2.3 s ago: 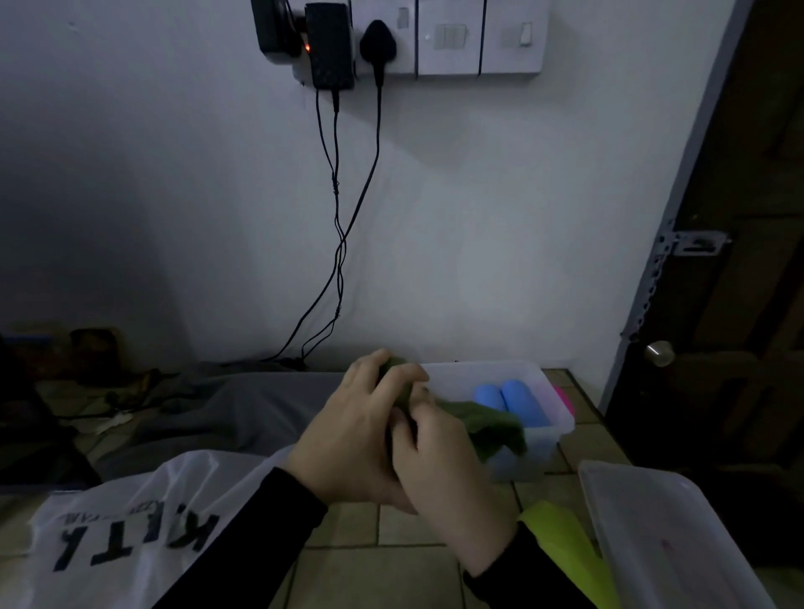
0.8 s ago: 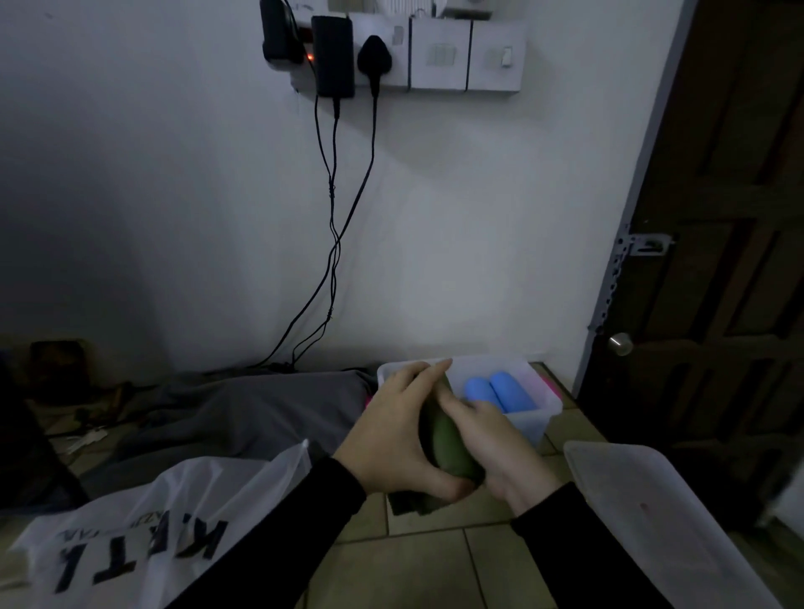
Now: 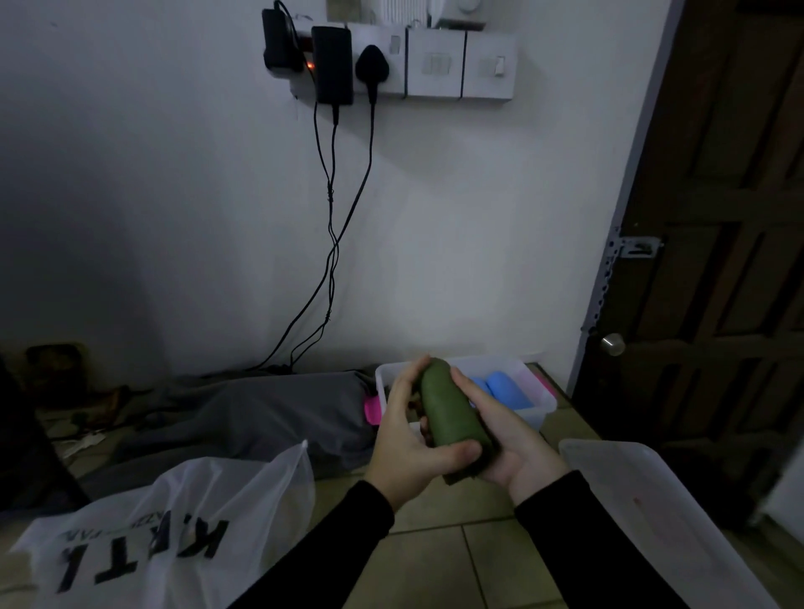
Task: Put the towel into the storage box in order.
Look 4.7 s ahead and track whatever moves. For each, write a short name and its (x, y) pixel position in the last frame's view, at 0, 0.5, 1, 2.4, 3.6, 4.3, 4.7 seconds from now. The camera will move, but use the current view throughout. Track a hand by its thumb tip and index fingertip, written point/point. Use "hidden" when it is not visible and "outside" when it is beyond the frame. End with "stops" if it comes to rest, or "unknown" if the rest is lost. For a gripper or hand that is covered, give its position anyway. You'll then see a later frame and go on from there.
dark green towel: (452, 414) (477, 398) (440, 371) (456, 392) (466, 390) stops
lime green towel: (563, 523) (563, 523) (563, 523) (563, 523) (576, 461) (568, 399) (555, 402)
left hand: (480, 462)/(440, 366) (475, 399)/(480, 409) (445, 367)/(430, 380) (484, 391)/(459, 405) (621, 514)/(571, 385) (584, 472)/(514, 365) (596, 456)/(528, 357)
right hand: (445, 367)/(417, 393) (474, 368)/(463, 376) (515, 379)/(525, 372) (543, 394)/(542, 368) (559, 430)/(523, 444) (602, 341)/(595, 341) (589, 359)/(581, 362)

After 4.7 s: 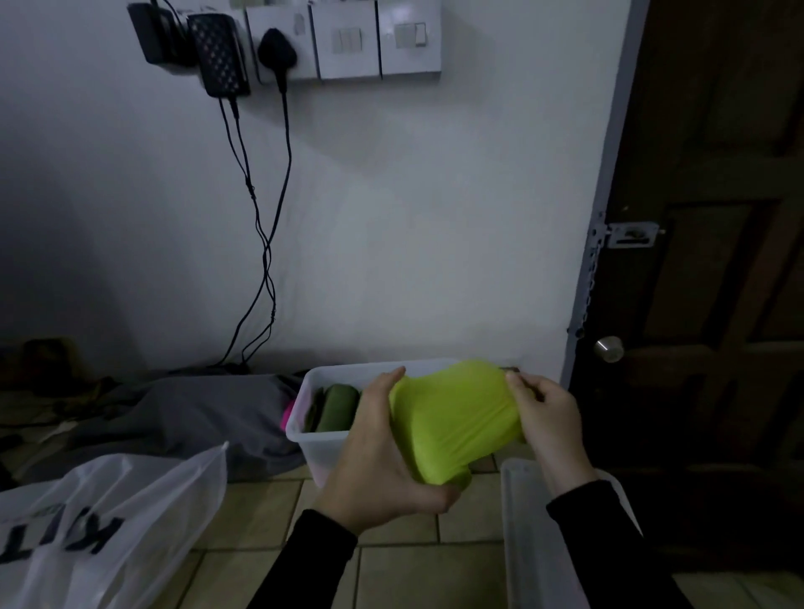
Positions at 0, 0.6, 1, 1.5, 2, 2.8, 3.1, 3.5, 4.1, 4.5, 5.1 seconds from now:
lime green towel: (452, 421) (427, 420) (402, 425) (411, 434) (431, 435) (428, 405) (417, 383) (385, 376) (392, 396) (390, 381) (389, 407)
left hand: (460, 492)/(409, 369) (414, 504)/(380, 379) (424, 485)/(388, 376) (433, 496)/(432, 379) (458, 496)/(439, 371) (429, 406)/(421, 383) (410, 384)/(415, 384) (384, 370)/(384, 385) (395, 397)/(374, 410) (404, 390)/(400, 387) (397, 415)/(378, 403)
right hand: (512, 371)/(507, 374) (486, 362)/(485, 358) (430, 372)/(442, 350) (416, 387)/(398, 407) (417, 393)/(415, 422) (427, 369)/(409, 382) (404, 355)/(403, 365) (440, 383)/(464, 360) (454, 398)/(464, 383) (454, 397)/(463, 372) (456, 396)/(461, 375)

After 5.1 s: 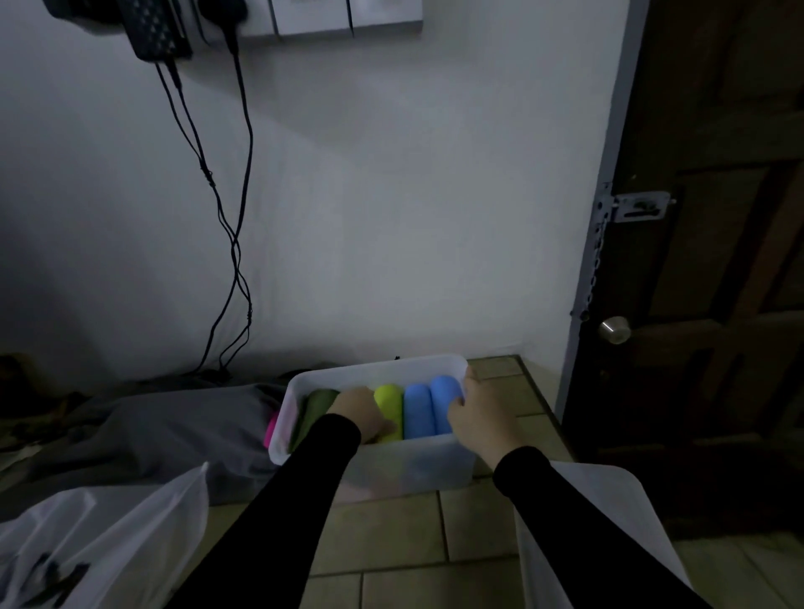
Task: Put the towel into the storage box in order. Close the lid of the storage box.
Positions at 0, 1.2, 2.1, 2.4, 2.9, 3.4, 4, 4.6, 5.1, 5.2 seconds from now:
clear lid with pink handle: (603, 534) (619, 608) (461, 394) (393, 382) (379, 391) (371, 399) (381, 400) (381, 400) (390, 402) (397, 395)
clear storage box with pink latches: (381, 439) (381, 439) (381, 439) (381, 439) (381, 439) (381, 439) (381, 439) (381, 439) (393, 461) (401, 454)
left hand: (394, 422)/(373, 408) outside/(569, 607) (398, 440)/(348, 386) (334, 437)/(254, 400) (322, 428)/(270, 441) (341, 418)/(283, 405) (293, 419)/(289, 412) (291, 419)/(288, 405) (370, 451)/(331, 419) (381, 442)/(339, 408)
right hand: (457, 397)/(462, 373) (626, 498)/(613, 506) (559, 398)/(560, 395) (490, 378)/(510, 354) (469, 369)/(477, 355) (436, 384)/(455, 365) (453, 378)/(468, 359) (452, 383)/(469, 357) (428, 411)/(481, 375) (436, 401)/(483, 373)

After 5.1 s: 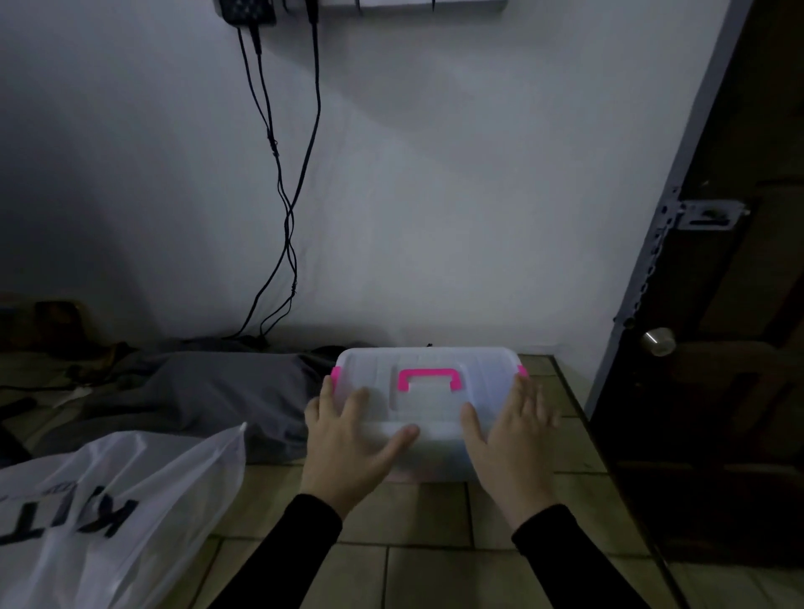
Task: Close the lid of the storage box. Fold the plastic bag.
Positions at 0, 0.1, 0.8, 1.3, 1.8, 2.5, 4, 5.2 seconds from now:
clear lid with pink handle: (428, 385) (436, 380) (450, 327) stops
clear storage box with pink latches: (428, 443) (436, 437) (449, 372) stops
white KURTA plastic bag: (94, 512) (94, 512) (94, 512) (94, 512) (99, 535) (200, 511) (390, 526) (418, 552)
left hand: (409, 430)/(370, 395) (420, 423)/(377, 386) (439, 355)/(401, 335) (405, 376)/(391, 352) (77, 486)/(92, 462) (54, 508)/(66, 463) (326, 555)/(306, 496) (339, 500)/(346, 485)
right hand: (469, 399)/(524, 370) (476, 390)/(525, 369) (471, 346)/(501, 343) (461, 358)/(474, 339) (163, 499)/(184, 523) (210, 510)/(209, 524) (428, 563)/(452, 516) outside

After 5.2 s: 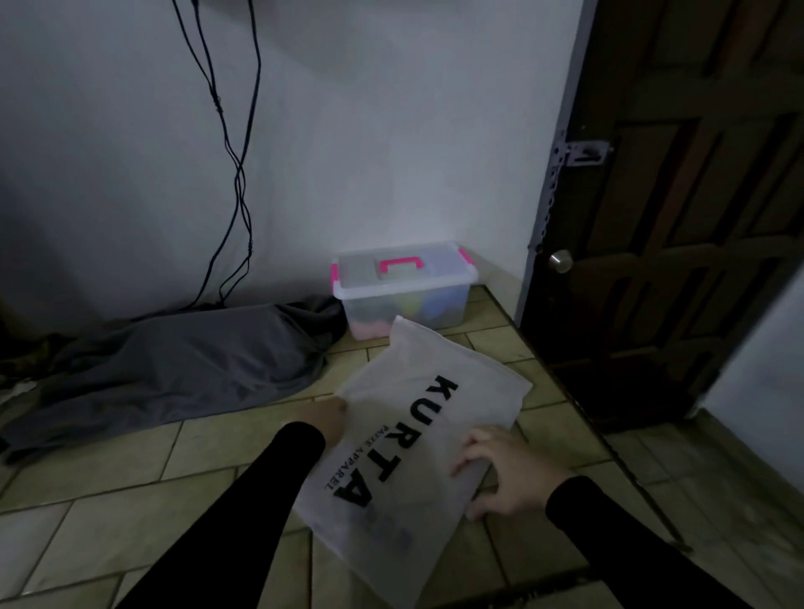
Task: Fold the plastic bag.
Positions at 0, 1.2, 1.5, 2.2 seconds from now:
white KURTA plastic bag: (402, 452) (424, 396) (422, 403) (422, 403)
left hand: (334, 416)/(336, 408) (394, 395)/(370, 368) (421, 411)/(393, 381) (405, 403)/(388, 379)
right hand: (460, 512)/(450, 473) (487, 386)/(507, 368) (441, 397)/(440, 373) (437, 400)/(444, 371)

